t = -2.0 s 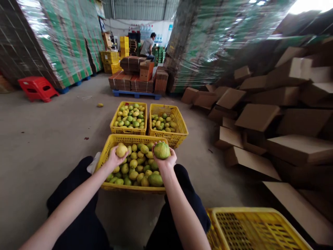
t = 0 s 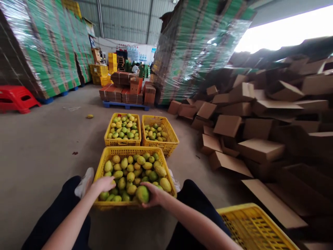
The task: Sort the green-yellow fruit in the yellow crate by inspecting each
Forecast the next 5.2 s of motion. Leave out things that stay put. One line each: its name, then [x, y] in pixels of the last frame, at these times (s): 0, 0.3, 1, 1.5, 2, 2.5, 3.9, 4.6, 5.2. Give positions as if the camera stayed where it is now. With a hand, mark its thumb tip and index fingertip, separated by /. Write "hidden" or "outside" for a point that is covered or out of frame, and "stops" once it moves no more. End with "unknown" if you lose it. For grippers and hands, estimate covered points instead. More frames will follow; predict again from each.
large green fruit: [143, 194] [155, 128] hidden hidden hidden hidden hidden hidden hidden
large bumpy yellow fruit: hidden hidden hidden hidden hidden [144, 164] [154, 164] stops
left hand: [117, 187]/[116, 182] [114, 186]/[113, 181] [113, 198]/[114, 196] [113, 187]/[112, 181] [114, 186]/[113, 177] [128, 155]/[128, 156] [112, 186]/[116, 179] [118, 193]/[115, 187] [121, 189]/[117, 180]
right hand: [140, 178]/[143, 180] [159, 129]/[157, 131] [159, 165]/[156, 167] [152, 166]/[149, 172] [146, 164]/[140, 163] [140, 157]/[141, 158] [154, 154]/[155, 157] [152, 154]/[153, 156] [154, 157]/[152, 158]

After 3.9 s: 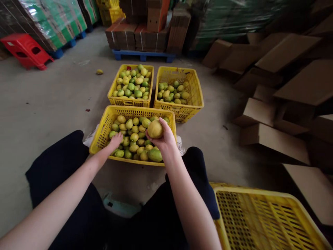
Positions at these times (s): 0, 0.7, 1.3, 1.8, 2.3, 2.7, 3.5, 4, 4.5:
large bumpy yellow fruit: [155, 129] [151, 127] [153, 129] [149, 124] [140, 124] [142, 127] [143, 119] [143, 125] [136, 123]
left hand: [118, 142]/[122, 137] [123, 148]/[121, 143] [123, 147]/[120, 139] [127, 129]/[124, 112] [125, 131]/[124, 110] [124, 115]/[132, 119] [114, 106]/[124, 108] [116, 108]/[124, 115] [131, 130]/[125, 115]
right hand: [158, 117]/[159, 121] [154, 117]/[155, 120] [157, 121]/[155, 122] [140, 129]/[153, 115] [132, 132]/[142, 117] [139, 123]/[147, 117] [151, 115]/[143, 114] [150, 113]/[136, 116] [132, 129]/[138, 115]

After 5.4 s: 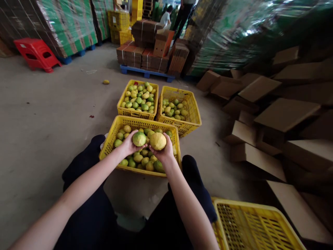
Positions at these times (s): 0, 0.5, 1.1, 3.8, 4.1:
large bumpy yellow fruit: [158, 141] [150, 137] [156, 137] [157, 140] [146, 154]
ridged green fruit: [139, 139] [133, 134] [136, 138] hidden hidden
left hand: [138, 131]/[143, 134] [131, 122]/[136, 126] [130, 127]/[140, 127] [136, 151]/[134, 150] [130, 158]/[129, 158]
right hand: [162, 133]/[156, 134] [142, 142]/[153, 130] [162, 131]/[155, 131] [167, 129]/[161, 131] [149, 145]/[145, 148]

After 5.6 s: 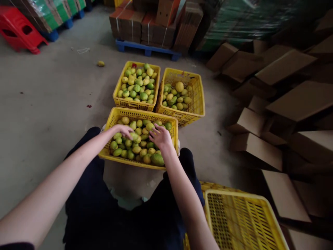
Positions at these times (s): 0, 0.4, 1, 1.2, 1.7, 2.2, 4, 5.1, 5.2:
oblong light green fruit: [134, 136] [164, 132] [173, 133] [173, 132] [181, 126] [153, 130] [150, 136] [149, 133] [148, 134]
smooth yellow fruit: hidden hidden [137, 139] [137, 139] [144, 126] [135, 124] [139, 122] [166, 131] [165, 131]
left hand: [134, 134]/[136, 131] [139, 106]/[141, 107] [135, 147]/[133, 144] [141, 144]/[137, 139] [145, 131]/[145, 121] [134, 118]/[137, 116] [133, 115]/[144, 119] [151, 139]/[149, 128] [151, 146]/[149, 131]
right hand: [157, 127]/[156, 125] [174, 122]/[168, 122] [179, 128]/[179, 127] [180, 127]/[179, 126] [187, 123]/[189, 121] [147, 132]/[154, 125] [152, 128]/[149, 126] [160, 136]/[157, 122] [157, 138]/[158, 123]

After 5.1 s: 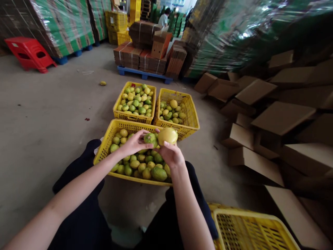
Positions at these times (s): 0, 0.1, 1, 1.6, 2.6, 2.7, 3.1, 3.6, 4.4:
oblong light green fruit: [151, 140] [150, 141] [145, 137] [139, 137] stops
smooth yellow fruit: [168, 137] [167, 137] [159, 140] [153, 141] [150, 141] [151, 140] [149, 146] [152, 143] [156, 141]
left hand: [153, 146]/[150, 135] [153, 152]/[151, 138] [150, 137]/[146, 136] [137, 127]/[143, 136] [138, 130]/[141, 132] [139, 130]/[141, 132] [137, 129]/[140, 132] [137, 131]/[141, 132] [135, 133]/[140, 132]
right hand: [163, 141]/[158, 129] [160, 144]/[159, 130] [153, 147]/[158, 133] [155, 135]/[151, 138] [150, 140]/[154, 138] [153, 139]/[155, 138] [153, 137]/[152, 138] [157, 134]/[153, 137] [160, 138]/[157, 136]

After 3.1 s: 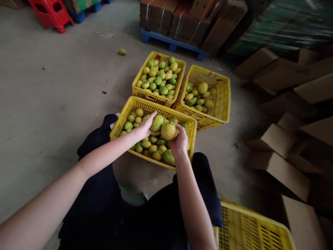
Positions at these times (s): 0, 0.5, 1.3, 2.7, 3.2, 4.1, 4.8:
oblong light green fruit: [157, 123] [158, 123] [157, 120] [168, 118] [168, 111] [164, 109] [163, 107]
smooth yellow fruit: [169, 131] [172, 129] [178, 127] [184, 124] [185, 122] [181, 118] [179, 118]
left hand: [158, 111]/[160, 114] [156, 113]/[161, 115] [155, 115]/[160, 115] [170, 130]/[168, 110] [165, 114]/[163, 105] [165, 113]/[164, 106] [165, 110]/[164, 108]
right hand: [176, 123]/[173, 124] [181, 120]/[175, 122] [184, 125]/[181, 122] [174, 128]/[190, 116] [175, 129]/[193, 118] [183, 127]/[188, 118] [185, 128]/[185, 119]

